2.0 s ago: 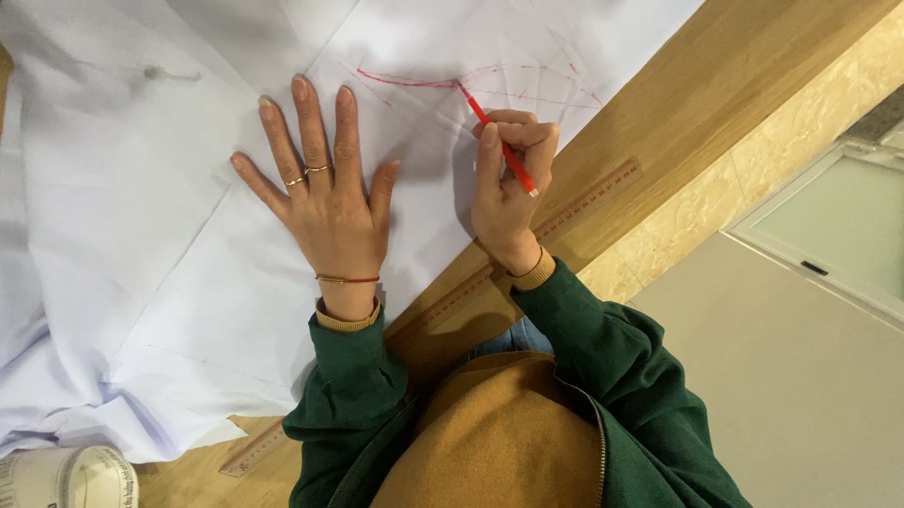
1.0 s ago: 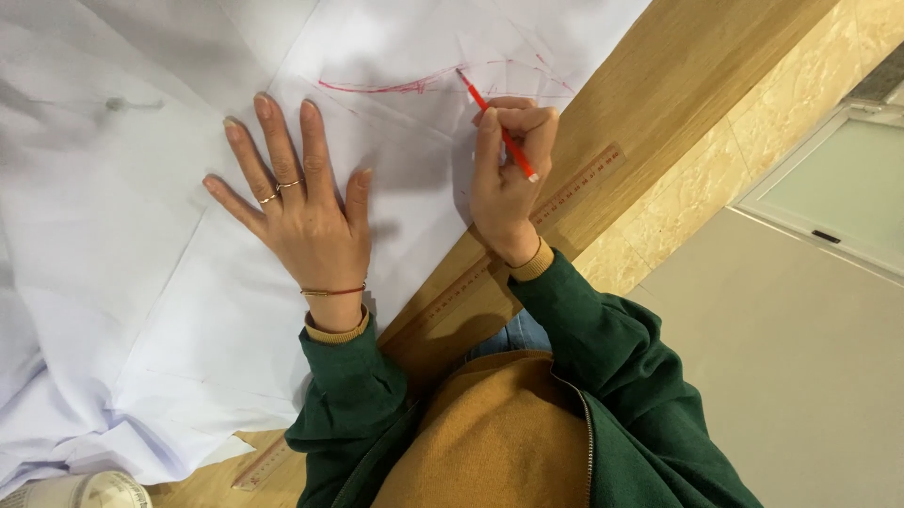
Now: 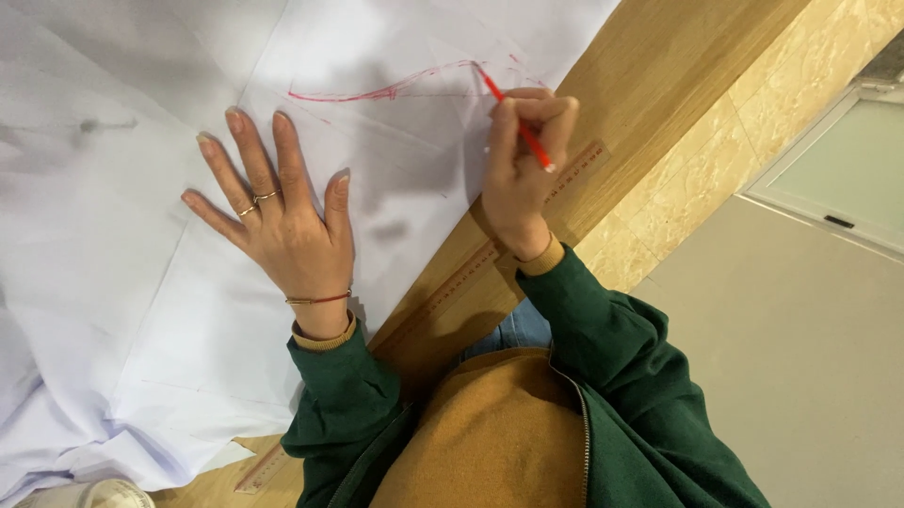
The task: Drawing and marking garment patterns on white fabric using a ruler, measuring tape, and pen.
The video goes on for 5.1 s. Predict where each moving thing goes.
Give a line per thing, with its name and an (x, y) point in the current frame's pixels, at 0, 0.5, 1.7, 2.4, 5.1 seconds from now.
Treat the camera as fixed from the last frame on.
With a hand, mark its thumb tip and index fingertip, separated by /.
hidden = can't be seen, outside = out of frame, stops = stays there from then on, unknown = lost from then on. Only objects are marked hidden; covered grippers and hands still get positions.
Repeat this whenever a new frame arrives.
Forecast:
red pen: (514, 117) (616, 152) outside outside outside
left hand: (344, 175)/(278, 117) (347, 176)/(280, 116) (607, 188)/(563, 146) (537, 267)/(493, 257) (582, 289)/(535, 282)
right hand: (515, 102)/(516, 117) (615, 142)/(618, 145) outside/(518, 4) (539, 42)/(515, 17) (621, 255)/(620, 266)

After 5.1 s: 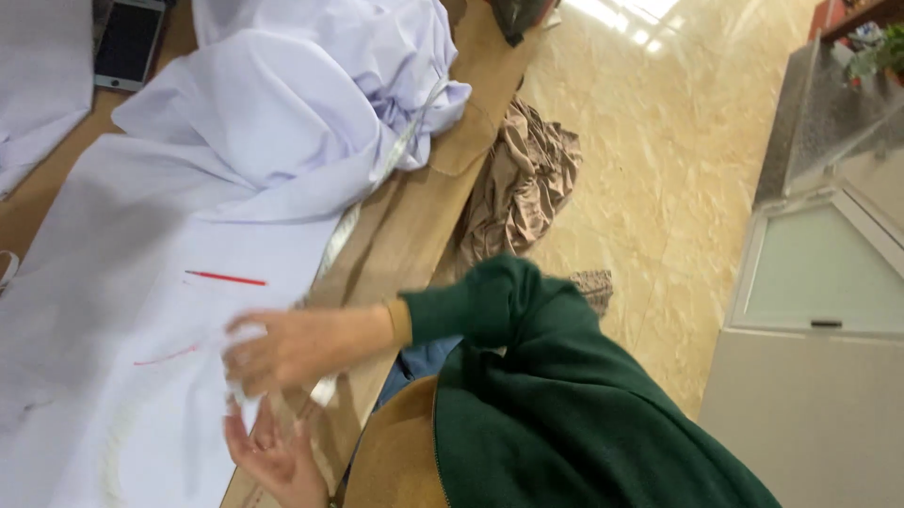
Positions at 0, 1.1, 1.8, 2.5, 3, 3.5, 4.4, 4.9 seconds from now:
white measuring tape: (370, 190) (288, 168) (244, 164) (249, 178) (250, 177) (252, 180) (262, 173) (279, 154)
left hand: (304, 423)/(231, 418) (261, 380)/(265, 381) (183, 366)/(178, 371) (137, 360)/(114, 370) (138, 361)/(113, 369) (135, 357)/(113, 369) (164, 353)/(179, 353) (171, 339)/(190, 347)

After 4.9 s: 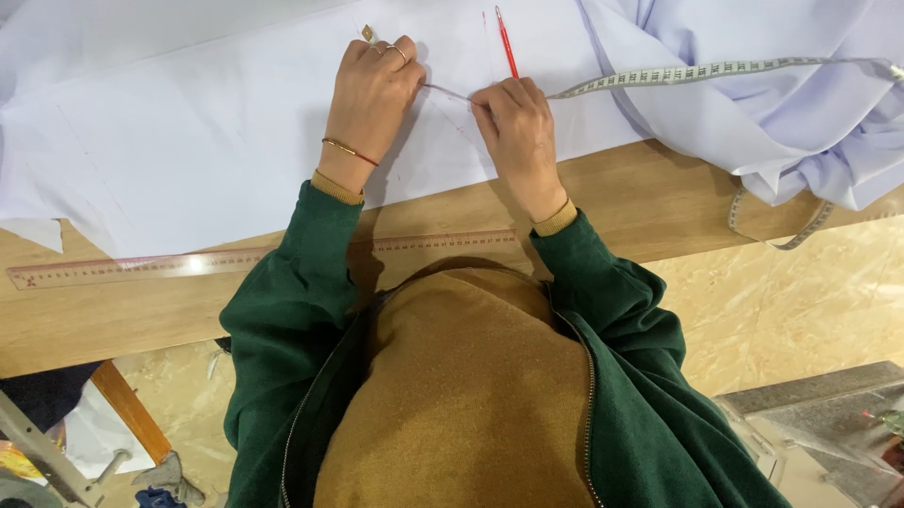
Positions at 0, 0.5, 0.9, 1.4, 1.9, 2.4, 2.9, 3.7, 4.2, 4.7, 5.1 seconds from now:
white measuring tape: (734, 68) (736, 69) (740, 69) (740, 69) (742, 67) (743, 66) (746, 67) (734, 89) (736, 88) (731, 120) (704, 157)
left hand: (401, 62)/(405, 90) (404, 63)/(409, 90) (397, 65)/(407, 90) (399, 63)/(410, 88) (396, 65)/(408, 91) (395, 62)/(405, 92) (436, 79)/(447, 108) (445, 83)/(448, 102) (461, 89)/(461, 106) (483, 97)/(481, 121) (489, 107)/(485, 119)
right hand: (479, 102)/(477, 108) (478, 108)/(477, 116) (483, 106)/(479, 114) (482, 108)/(480, 114) (486, 106)/(480, 116) (485, 107)/(480, 117) (484, 106)/(482, 120) (504, 131)/(503, 142) (506, 130)/(503, 143) (514, 159)/(517, 173) (520, 191)/(520, 203)

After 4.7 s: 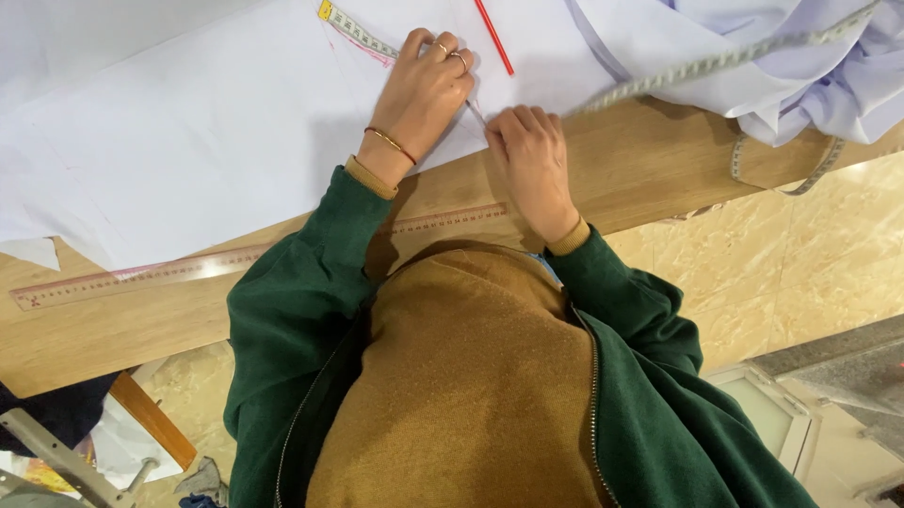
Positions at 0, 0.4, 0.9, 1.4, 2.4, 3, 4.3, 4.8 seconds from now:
red pen: (492, 30) (492, 30) (492, 30) (492, 30) (492, 30) (493, 4) (445, 149) outside
clear ruler with red markings: (254, 257) (254, 257) (254, 257) (254, 257) (254, 257) (248, 251) (291, 214) (272, 79)
white measuring tape: (720, 61) (696, 105) (694, 111) (693, 110) hidden (687, 99) stops
left hand: (453, 65)/(454, 92) (461, 76)/(459, 89) (455, 74)/(454, 92) (453, 75)/(453, 95) (425, 193)/(415, 179) (357, 252)/(320, 243) (211, 237)/(194, 242) (160, 191)/(82, 179)
right hand: (491, 127)/(496, 142) (502, 160)/(504, 173) stops

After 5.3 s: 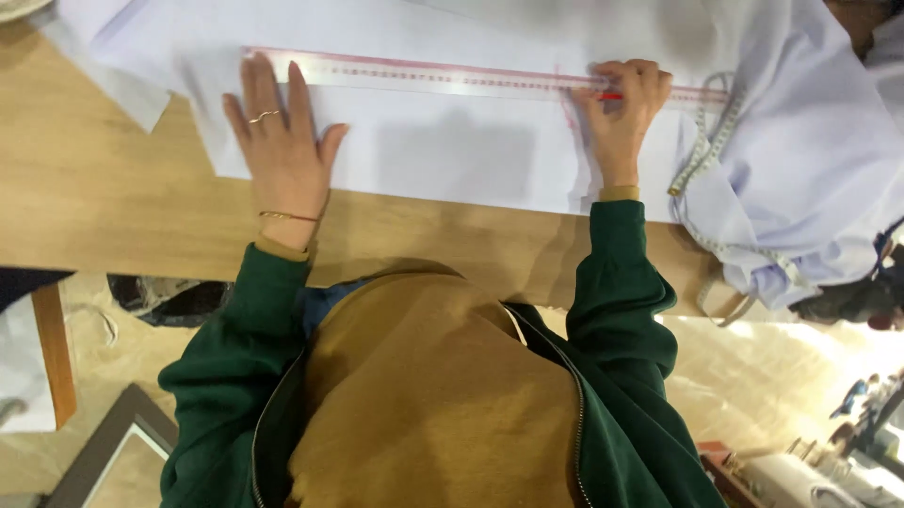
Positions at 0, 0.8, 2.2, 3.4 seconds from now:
red pen: (605, 96) (618, 111) (278, 23) (581, 56)
left hand: (353, 125)/(293, 64) (351, 123)/(299, 61) (379, 123)/(329, 72) (399, 127)/(365, 66)
right hand: (575, 84)/(592, 74) (586, 90)/(608, 75) (247, 21)/(241, 43) (576, 47)/(557, 65)

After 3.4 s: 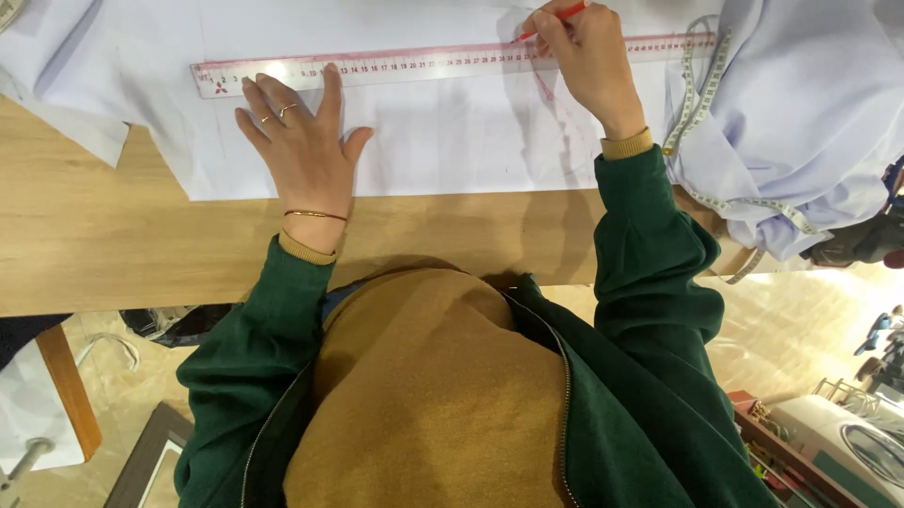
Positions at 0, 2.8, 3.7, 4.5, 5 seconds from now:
red pen: (551, 21) (424, 238) (246, 99) (244, 104) (255, 230)
clear ruler with red markings: (459, 61) (190, 211) (209, 216) (211, 223) (218, 221)
left hand: (371, 123)/(325, 64) (183, 215)/(136, 174) (217, 223)/(187, 193) stops
right hand: (543, 13)/(527, 35) (416, 234)/(399, 242) (255, 107)/(234, 78) (242, 112)/(221, 84) (249, 232)/(227, 220)

